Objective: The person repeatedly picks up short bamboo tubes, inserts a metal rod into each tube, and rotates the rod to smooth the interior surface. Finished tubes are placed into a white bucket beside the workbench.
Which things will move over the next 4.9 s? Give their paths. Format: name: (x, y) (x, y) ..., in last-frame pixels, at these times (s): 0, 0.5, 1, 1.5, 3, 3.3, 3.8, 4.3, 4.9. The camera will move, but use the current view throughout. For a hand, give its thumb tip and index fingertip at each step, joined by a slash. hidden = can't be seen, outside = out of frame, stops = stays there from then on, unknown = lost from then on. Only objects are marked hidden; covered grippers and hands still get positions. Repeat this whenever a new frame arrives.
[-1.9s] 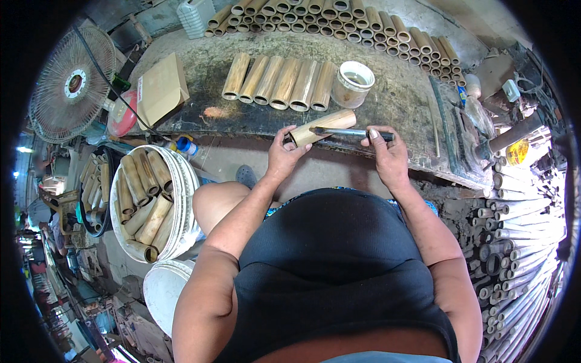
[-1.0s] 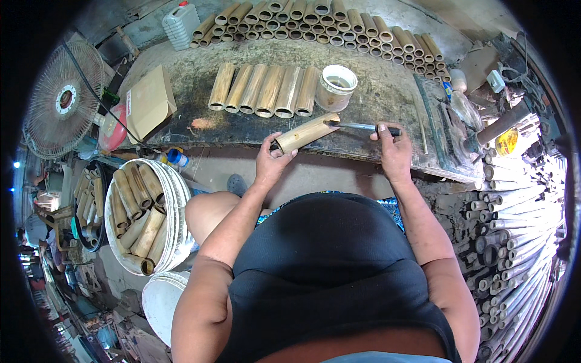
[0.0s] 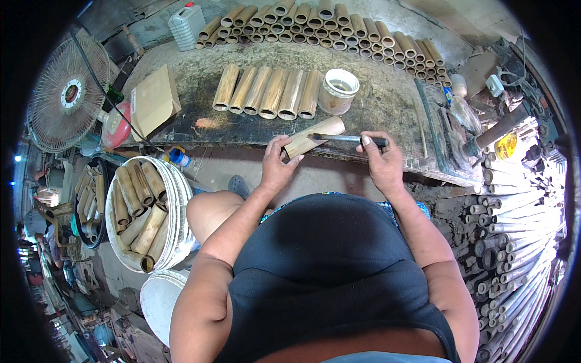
metal rod tool with dark handle: (348, 139) (344, 140) (362, 133) (359, 134) (342, 141) (332, 147) (327, 152) (353, 130) (371, 125)
short pale bamboo tube: (312, 138) (313, 138) (313, 138) (313, 138) (309, 135) (309, 136) (309, 136) (308, 137) (214, 108)
left hand: (300, 158)/(290, 141) (301, 158)/(290, 141) (300, 158)/(290, 141) (300, 157)/(291, 141) (297, 157)/(286, 142) (297, 157)/(285, 141) (297, 157)/(285, 141) (297, 156)/(285, 141) (223, 130)/(205, 136)
right hand: (364, 138)/(362, 136) (360, 139)/(359, 136) (377, 133)/(375, 132) (374, 134)/(372, 132) (355, 146)/(356, 140) (346, 153)/(347, 146) (339, 159)/(341, 150) (372, 136)/(369, 130) (398, 136)/(393, 128)

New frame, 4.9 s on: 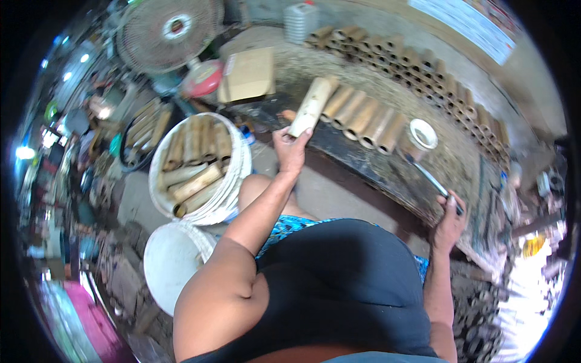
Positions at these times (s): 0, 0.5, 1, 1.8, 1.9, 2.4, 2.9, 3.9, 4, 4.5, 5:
metal rod tool with dark handle: (434, 181) (425, 177) (422, 175) (419, 179) (420, 179) (447, 159) (438, 145) (439, 156) (436, 156) (450, 158) (433, 162)
short pale bamboo tube: (310, 107) (181, 136) (152, 165) (178, 140) stops
short tan bamboo tube: (329, 90) (329, 90) (329, 90) (329, 90) (329, 90) (329, 90) (321, 92) (305, 94) (309, 99) (395, 155) (393, 154)
left hand: (308, 130)/(289, 127) (189, 149)/(177, 156) (156, 171)/(145, 181) (188, 146)/(171, 148) (192, 141)/(172, 141) (309, 117)/(300, 102) (320, 104)/(297, 103) (300, 85)/(283, 77) (310, 84)/(293, 72) (403, 155)/(392, 128) (398, 163)/(393, 141)
right hand: (452, 200)/(450, 191) (448, 193)/(444, 184) (444, 190)/(440, 182) (440, 193)/(437, 185) (439, 194)/(437, 185) (456, 172)/(457, 165) (447, 149)/(449, 149) (440, 169)/(445, 162) (440, 170)/(445, 162) (467, 177)/(462, 168) (454, 174)/(448, 166)

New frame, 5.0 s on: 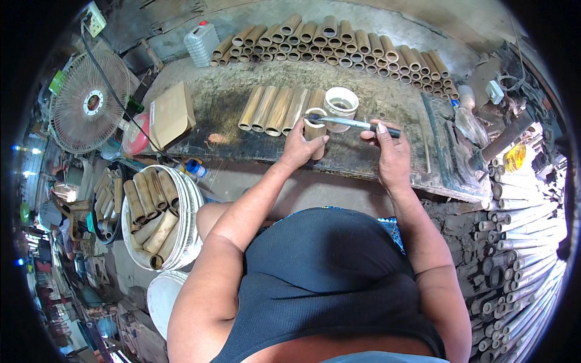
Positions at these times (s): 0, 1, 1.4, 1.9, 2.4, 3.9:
metal rod tool with dark handle: (354, 123) (354, 123) (349, 125) (341, 127) (348, 123) (369, 131)
left hand: (326, 139)/(315, 120) (327, 140)/(308, 118) (330, 135)/(305, 116) (322, 138)/(302, 118) (329, 137)/(303, 115) (323, 140)/(307, 116)
right hand: (381, 125)/(373, 120) (374, 130)/(370, 122) (367, 131)/(364, 124) (357, 133)/(356, 125) (363, 130)/(361, 122) (388, 130)/(386, 127)

